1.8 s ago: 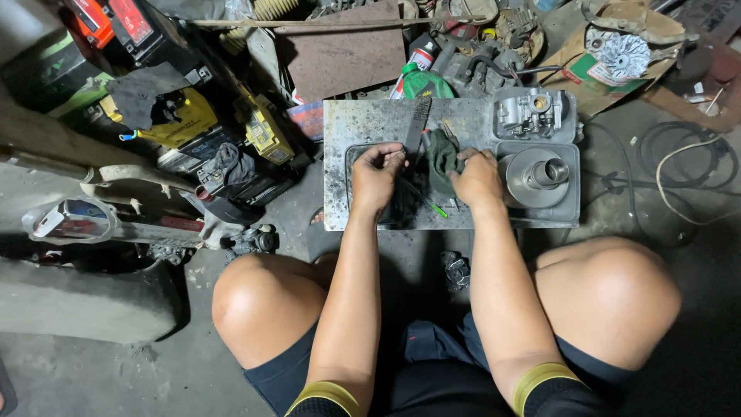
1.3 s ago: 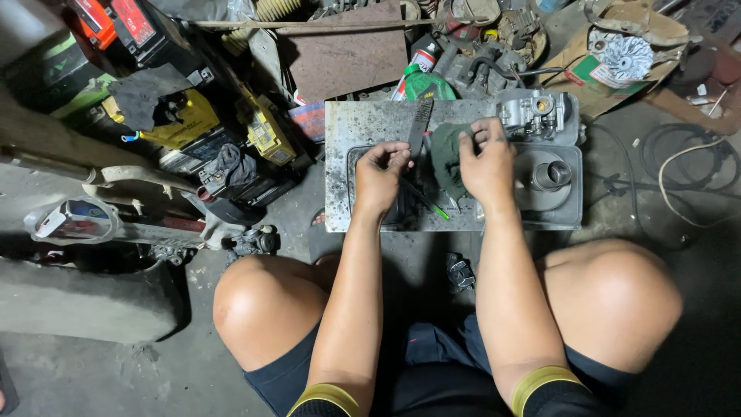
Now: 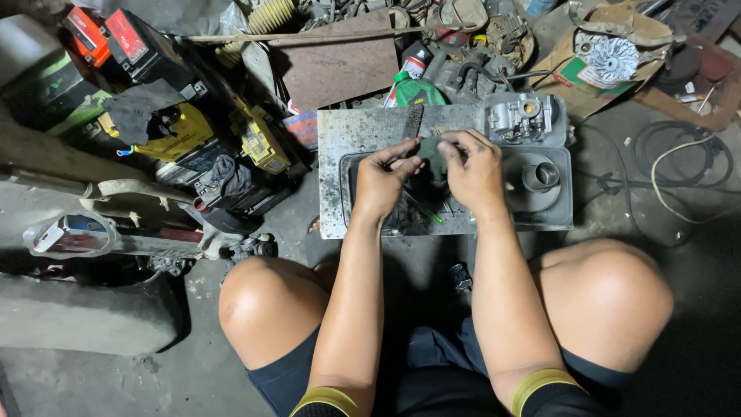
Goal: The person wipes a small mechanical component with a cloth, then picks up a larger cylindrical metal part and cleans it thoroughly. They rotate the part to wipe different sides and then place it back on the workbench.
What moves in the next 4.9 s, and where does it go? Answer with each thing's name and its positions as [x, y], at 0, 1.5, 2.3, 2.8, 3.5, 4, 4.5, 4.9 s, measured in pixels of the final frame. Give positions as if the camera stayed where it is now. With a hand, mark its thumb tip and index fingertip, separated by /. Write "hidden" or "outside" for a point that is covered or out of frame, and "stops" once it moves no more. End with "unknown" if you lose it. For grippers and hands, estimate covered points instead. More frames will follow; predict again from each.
dark green cloth glove rag: [431, 162] [435, 164] [450, 153] [456, 152] [469, 160] [478, 140] [473, 124] [470, 101]
left hand: [419, 161]/[413, 146] [434, 134]/[434, 131] [446, 137]/[444, 131] [446, 126]/[444, 123] [457, 100]/[455, 97] [466, 119]/[465, 120] [430, 77]/[444, 80] [428, 70]/[440, 71]
right hand: [442, 143]/[440, 141] [446, 129]/[452, 120] [462, 131]/[469, 122] [481, 126]/[479, 118] [507, 111]/[499, 94] [516, 93]/[501, 78] [542, 93]/[535, 89] [476, 121]/[482, 112]

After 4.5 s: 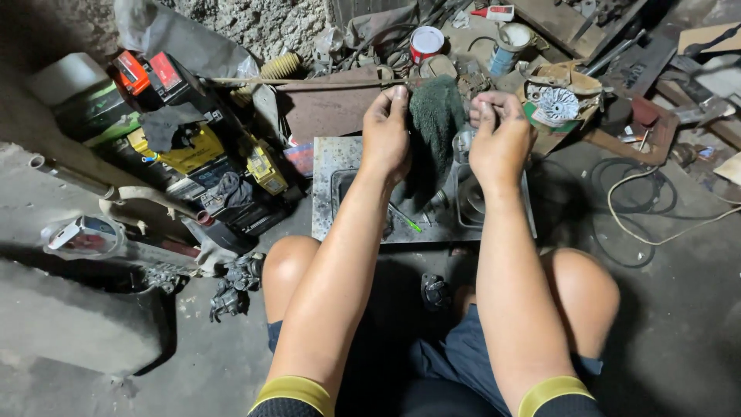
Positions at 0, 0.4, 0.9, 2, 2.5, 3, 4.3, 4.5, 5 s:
dark green cloth glove rag: [432, 127] [431, 114] [411, 111] [409, 143] [409, 140] [415, 145] [424, 147] [425, 142] [424, 140]
left hand: [398, 89]/[409, 93] [398, 88]/[407, 90] [381, 95]/[388, 94] [385, 103]/[390, 104] [392, 106]/[395, 109] [398, 111]/[401, 112] [412, 122]/[413, 120] stops
right hand: [482, 105]/[476, 101] [435, 126]/[438, 118] [415, 133]/[422, 120] [426, 141]/[427, 134] [423, 146]/[425, 139] [422, 145]/[424, 139] [439, 148]/[450, 136] [437, 143]/[441, 137] [440, 142]/[451, 139]

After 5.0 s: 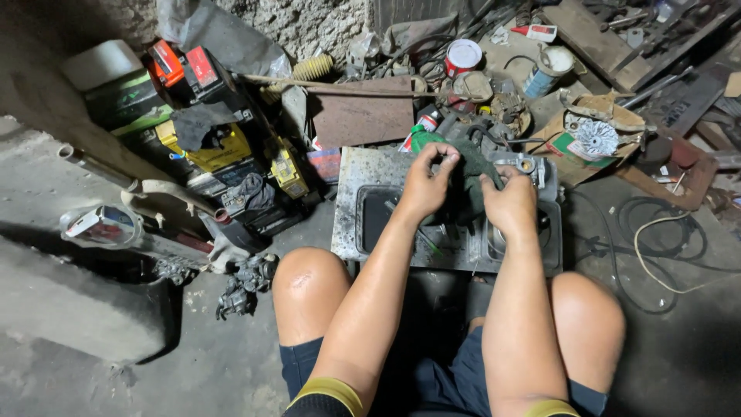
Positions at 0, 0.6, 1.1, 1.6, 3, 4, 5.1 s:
left hand: [457, 159]/[456, 156] [465, 165]/[466, 163] [457, 158]/[460, 157] [445, 151]/[445, 151] [450, 155]/[453, 156] [456, 170]/[452, 165] [467, 173]/[447, 153]
right hand: [482, 178]/[492, 175] [483, 175]/[488, 165] [479, 176]/[488, 173] [481, 171]/[480, 171] [477, 173]/[492, 158] [465, 173]/[466, 167] [470, 172]/[471, 161]

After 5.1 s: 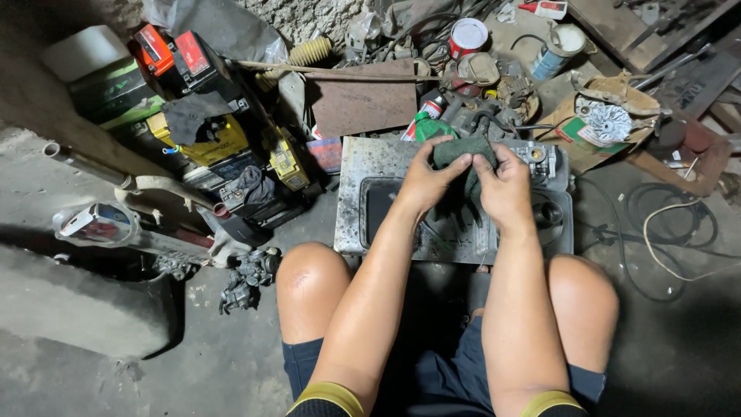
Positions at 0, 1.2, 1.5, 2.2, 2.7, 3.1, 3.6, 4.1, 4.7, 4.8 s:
dark green cloth glove rag: [461, 164] [466, 174] [467, 186] [459, 177] [454, 182] [450, 181] [453, 180] [455, 178] [450, 170] [453, 170]
tiny brass carburetor jet: hidden [495, 163] [492, 168] [481, 158] [476, 168] [471, 166] [473, 167] hidden hidden hidden
left hand: [471, 159]/[450, 138] [462, 157]/[460, 156] [472, 175]/[468, 158] [451, 169]/[457, 162] [452, 177]/[459, 174] [449, 170]/[456, 169] [450, 173]/[458, 170] [449, 165]/[453, 163] [443, 152]/[445, 152] [445, 152]/[447, 151]
right hand: [474, 157]/[475, 145] [486, 172]/[480, 155] [486, 176]/[475, 161] [476, 163]/[484, 156] [468, 167]/[487, 165] [461, 169]/[468, 165] [469, 172]/[470, 165] [471, 173]/[474, 162] [448, 173]/[463, 158] [451, 168]/[464, 157]

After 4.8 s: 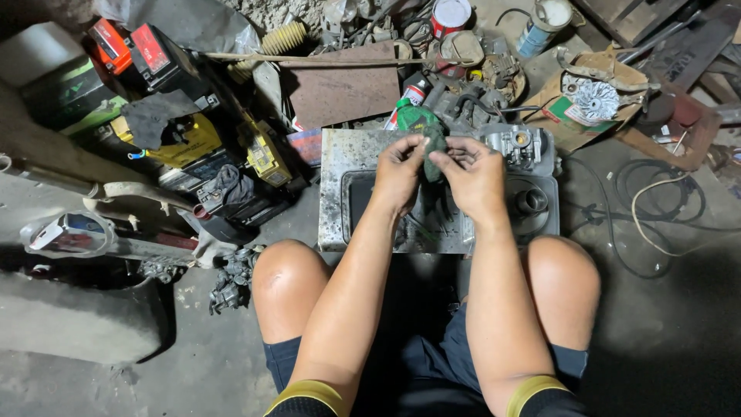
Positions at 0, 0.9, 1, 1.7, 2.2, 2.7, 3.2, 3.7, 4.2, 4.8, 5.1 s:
tiny brass carburetor jet: hidden hidden hidden hidden [444, 140] [450, 139] [444, 152] [497, 153] hidden hidden hidden
left hand: [424, 140]/[426, 139] [427, 140]/[427, 139] [426, 140]/[427, 139] [425, 138]/[426, 138] [412, 134]/[419, 132] [413, 132]/[420, 133] [409, 134]/[418, 135] [415, 136]/[419, 134] [417, 135]/[423, 136] [415, 138]/[418, 135] [426, 145]/[432, 138]
right hand: [430, 157]/[444, 144] [435, 154]/[449, 156] [438, 157]/[446, 154] [442, 155]/[441, 150] [452, 141]/[450, 137] [459, 142]/[457, 136] [447, 153]/[447, 152] [499, 158]/[504, 161] [504, 199]/[502, 191] [507, 188]/[503, 183] [472, 162]/[475, 152]

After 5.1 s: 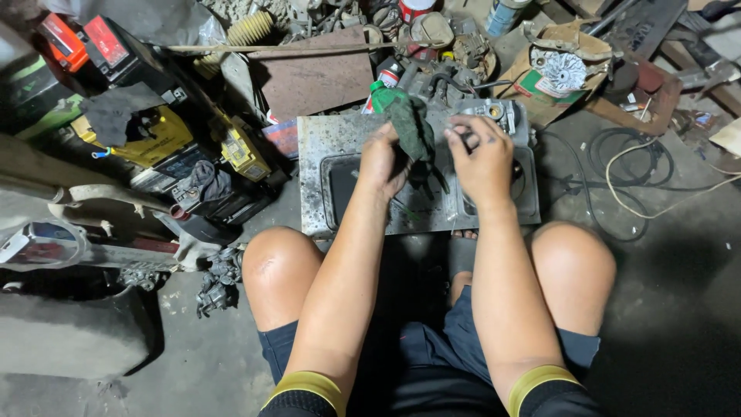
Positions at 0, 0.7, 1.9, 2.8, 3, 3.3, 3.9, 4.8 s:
small thin metal jet: hidden hidden [422, 114] [413, 127] [415, 126] [415, 126] [411, 131] [419, 120]
left hand: [402, 123]/[408, 115] [400, 133]/[407, 132] [409, 122]/[406, 120] [400, 119]/[404, 132] [403, 123]/[405, 132] [403, 126]/[405, 134] [395, 130]/[404, 147] [415, 130]/[410, 119]
right hand: [448, 133]/[450, 122] [418, 136]/[411, 124] [422, 121]/[418, 120] [416, 134]/[415, 124] [418, 134]/[416, 123] [418, 133]/[419, 122] [414, 137]/[412, 127] [427, 125]/[422, 120]

